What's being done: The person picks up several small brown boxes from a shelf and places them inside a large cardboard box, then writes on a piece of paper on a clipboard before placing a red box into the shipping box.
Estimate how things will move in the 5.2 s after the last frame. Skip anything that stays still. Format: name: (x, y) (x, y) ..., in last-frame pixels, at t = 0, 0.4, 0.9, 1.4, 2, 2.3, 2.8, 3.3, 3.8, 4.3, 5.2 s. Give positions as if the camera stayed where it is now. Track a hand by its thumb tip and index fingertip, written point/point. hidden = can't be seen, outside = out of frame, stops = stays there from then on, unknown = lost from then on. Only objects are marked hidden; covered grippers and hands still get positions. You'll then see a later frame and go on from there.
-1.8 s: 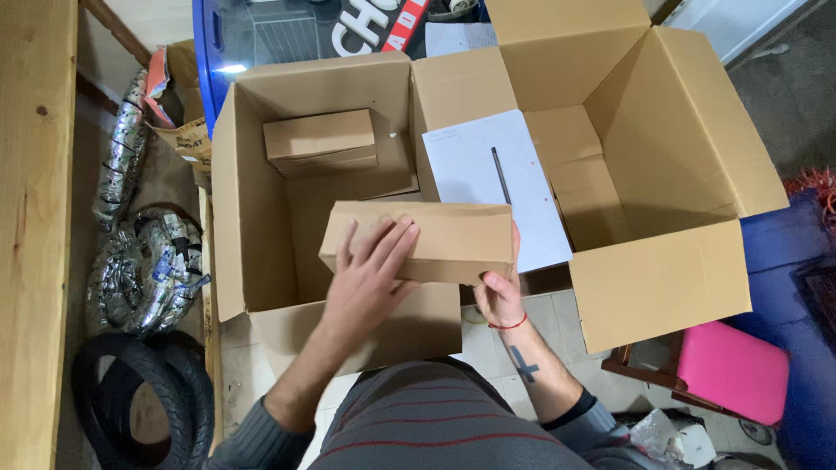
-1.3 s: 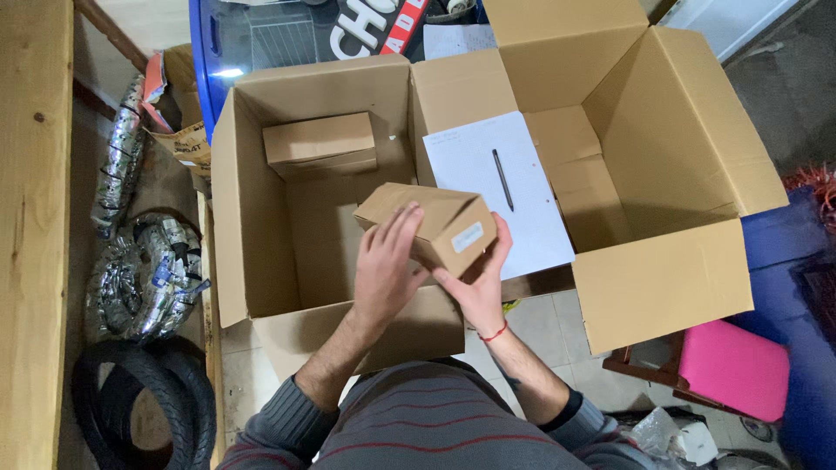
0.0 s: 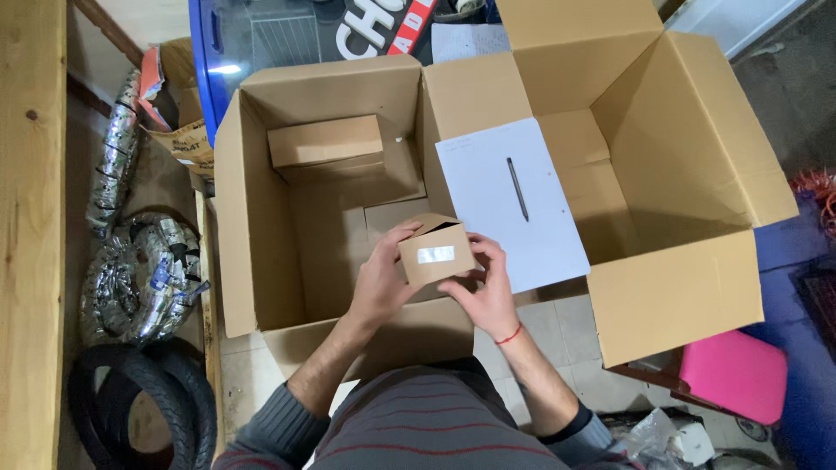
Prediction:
small brown cardboard box with barcode label: (435, 255) (429, 239) (440, 227) (440, 225) (440, 229) (440, 232) (439, 234) (440, 236) (437, 236) (438, 235) (431, 229)
black pen: (517, 189) (518, 183) (515, 189) (508, 205) (506, 223) (520, 195) (552, 175) (523, 133) (503, 129) (502, 129) (522, 188)
left hand: (435, 277)/(414, 231) (432, 264)/(405, 221) (446, 254)/(418, 212) (444, 251)/(417, 208) (446, 255)/(419, 213) (446, 257)/(420, 214) (444, 262)/(417, 219) (444, 262)/(418, 221) (439, 262)/(414, 221) (439, 259)/(416, 218) (438, 255)/(409, 214)
right hand: (435, 284)/(471, 248) (514, 206)/(520, 187) (528, 207)/(521, 192) (524, 212)/(513, 203) (520, 225)/(506, 220) (534, 201)/(520, 193) (533, 178)/(545, 173) (500, 143)/(499, 136) (482, 142)/(483, 139) (480, 143)/(481, 139) (518, 209)/(520, 180)

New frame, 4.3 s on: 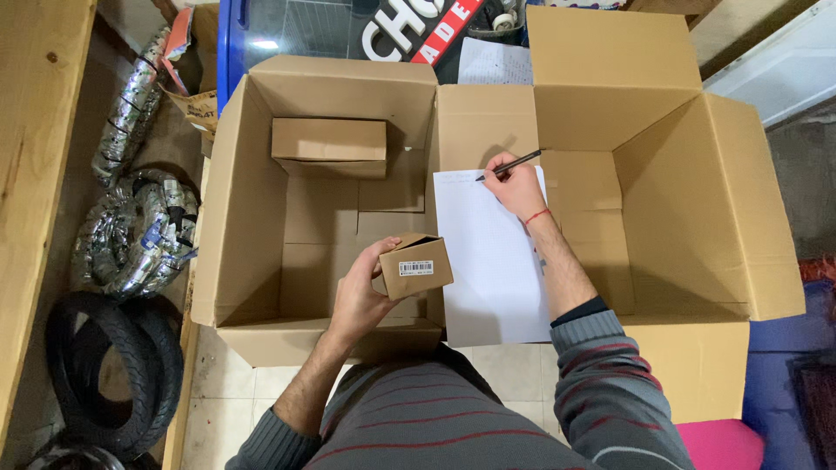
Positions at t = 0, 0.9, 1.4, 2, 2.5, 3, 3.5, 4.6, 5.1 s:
small brown cardboard box with barcode label: (414, 266) (407, 260) (409, 263) (393, 245) (378, 240) (399, 234) (382, 259) (320, 234) (331, 201)
black pen: (509, 164) (514, 233) (511, 240) stops
left hand: (411, 291)/(394, 245) (409, 288)/(388, 241) (410, 291)/(390, 244) (391, 282)/(405, 266) (410, 302)/(428, 290) (350, 268)/(308, 235) (273, 256)/(294, 228) (231, 249)/(224, 219) (212, 253)/(220, 225)
right hand: (485, 174)/(486, 170) (505, 253)/(515, 223) (501, 256)/(521, 228) (458, 284)/(447, 254) (437, 272)/(436, 259) (479, 263)/(471, 233) (464, 270)/(449, 222) (345, 265)/(349, 263) (348, 224)/(351, 226)

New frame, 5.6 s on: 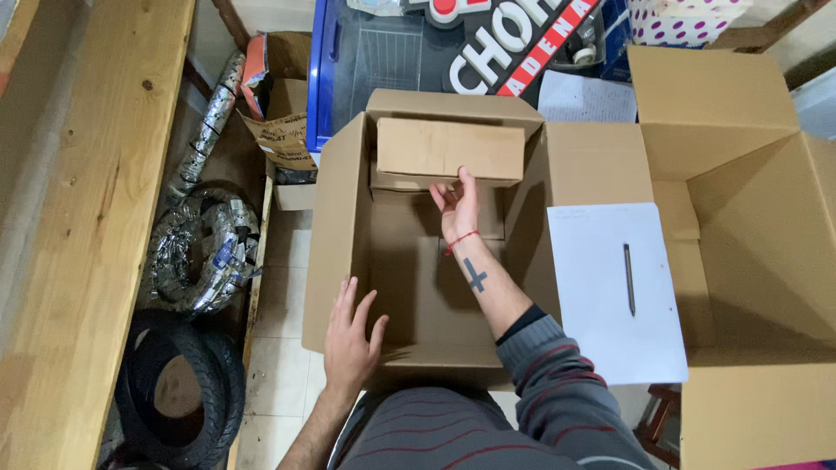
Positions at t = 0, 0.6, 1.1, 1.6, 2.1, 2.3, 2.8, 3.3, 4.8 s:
small brown cardboard box with barcode label: (449, 151) (426, 158) (425, 158) (424, 161) (423, 160) (422, 158) (424, 157) (425, 158) (439, 158)
left hand: (385, 318)/(375, 294) (384, 325)/(377, 293) (382, 324)/(375, 294) (372, 308)/(363, 276) (370, 315)/(365, 275) (367, 317)/(368, 275) (369, 315)/(369, 283) (371, 307)/(368, 283) (366, 308)/(348, 272)
right hand: (463, 170)/(459, 177) (438, 168)/(434, 172) (434, 166)/(434, 177) (450, 165)/(457, 191) (474, 152)/(479, 176) (474, 152)/(477, 176) (464, 161)/(475, 186) (458, 165)/(477, 188) (423, 370)/(405, 347)

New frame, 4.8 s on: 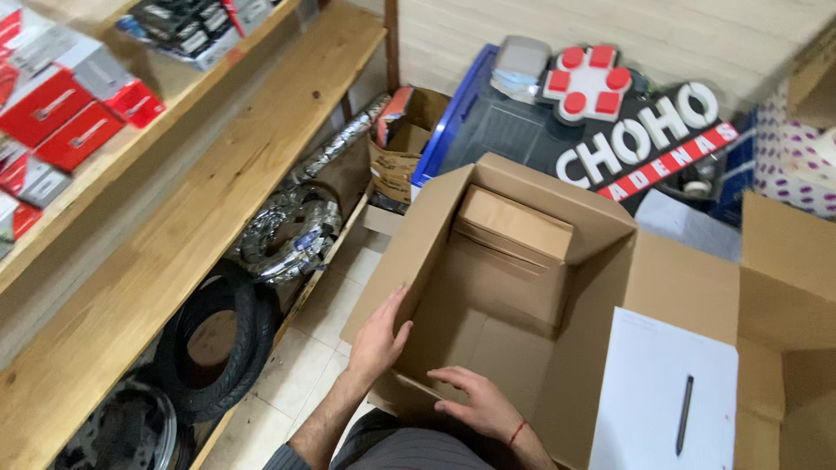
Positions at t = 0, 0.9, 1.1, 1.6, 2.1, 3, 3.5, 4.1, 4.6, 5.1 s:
small red and grey Catimoto box with barcode sticker: (31, 50) (31, 50) (31, 50) (31, 50) (31, 50) (31, 50) (31, 50) (22, 46) outside outside
left hand: (408, 324)/(406, 287) (259, 415)/(264, 407) (227, 459)/(235, 460) (225, 455)/(233, 453) (209, 410)/(220, 413) (163, 281)/(179, 275) (64, 163)/(76, 155) (28, 76)/outside outside outside
right hand: (436, 406)/(428, 377) (365, 364)/(373, 338) (369, 363)/(377, 341) (370, 316)/(381, 302) (294, 287)/(291, 275) (161, 196)/(159, 191) (99, 72)/(87, 52) (65, 65)/(27, 26) (27, 79)/(0, 46) (19, 73)/outside

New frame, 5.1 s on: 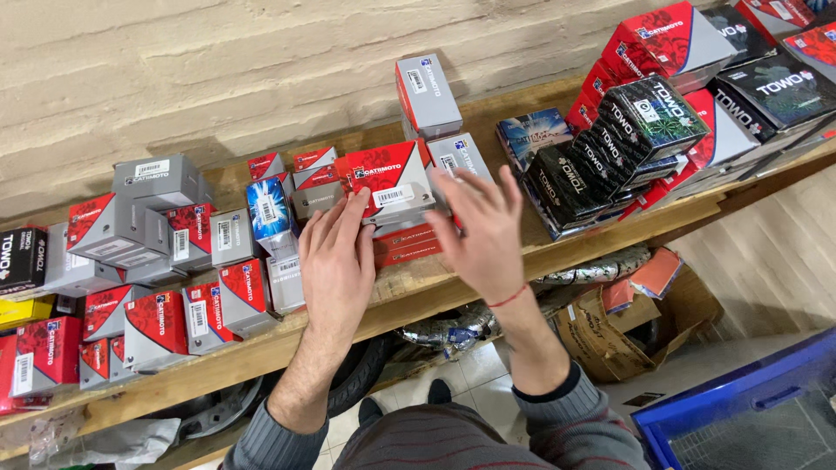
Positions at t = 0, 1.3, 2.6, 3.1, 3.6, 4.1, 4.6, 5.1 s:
small red and grey Catimoto box with barcode sticker: (389, 184) (386, 183) (483, 178) (484, 178) (449, 222) (343, 325) (299, 342) (243, 300)
left hand: (370, 225)/(366, 192) (377, 231)/(362, 188) (472, 218)/(468, 184) (469, 219)/(468, 184) (405, 275)/(417, 248) (321, 377)/(308, 354) (291, 389)/(257, 363) (239, 346)/(211, 316)
right hand: (423, 209)/(429, 174) (447, 241)/(499, 182) (506, 208)/(512, 173) (502, 189)/(502, 172) (467, 255)/(479, 210) (372, 353)/(381, 310) (334, 368)/(340, 319) (276, 323)/(282, 290)

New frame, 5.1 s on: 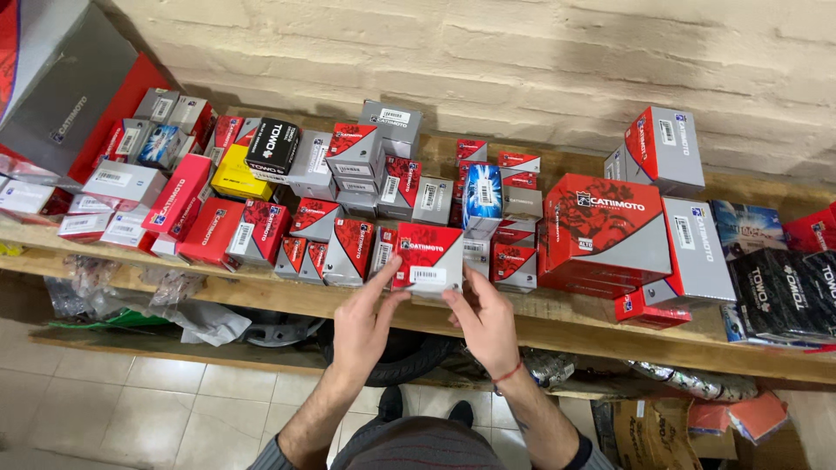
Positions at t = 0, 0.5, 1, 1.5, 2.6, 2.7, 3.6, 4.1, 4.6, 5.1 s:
small red and grey Catimoto box with barcode sticker: (428, 258) (426, 238) (422, 241) (422, 241) (422, 241) (422, 241) (422, 241) (422, 241) (422, 241) hidden
larger red and grey Catimoto box: (606, 227) (606, 227) (606, 227) (606, 227) (579, 283) (579, 290) (576, 361) (545, 408) outside outside
left hand: (405, 296)/(399, 260) (406, 273)/(405, 247) (390, 283)/(395, 265) (541, 301)/(561, 283) (527, 324)/(530, 290) (530, 335)/(534, 301) (540, 383)/(532, 305) (497, 395)/(516, 341) (508, 469)/(542, 456) outside
right hand: (447, 292)/(456, 265) (436, 268)/(457, 245) (455, 290)/(475, 268) (581, 324)/(583, 308) (628, 325)/(583, 298) (621, 332)/(581, 300) (603, 412)/(586, 367) outside/(572, 414) outside outside

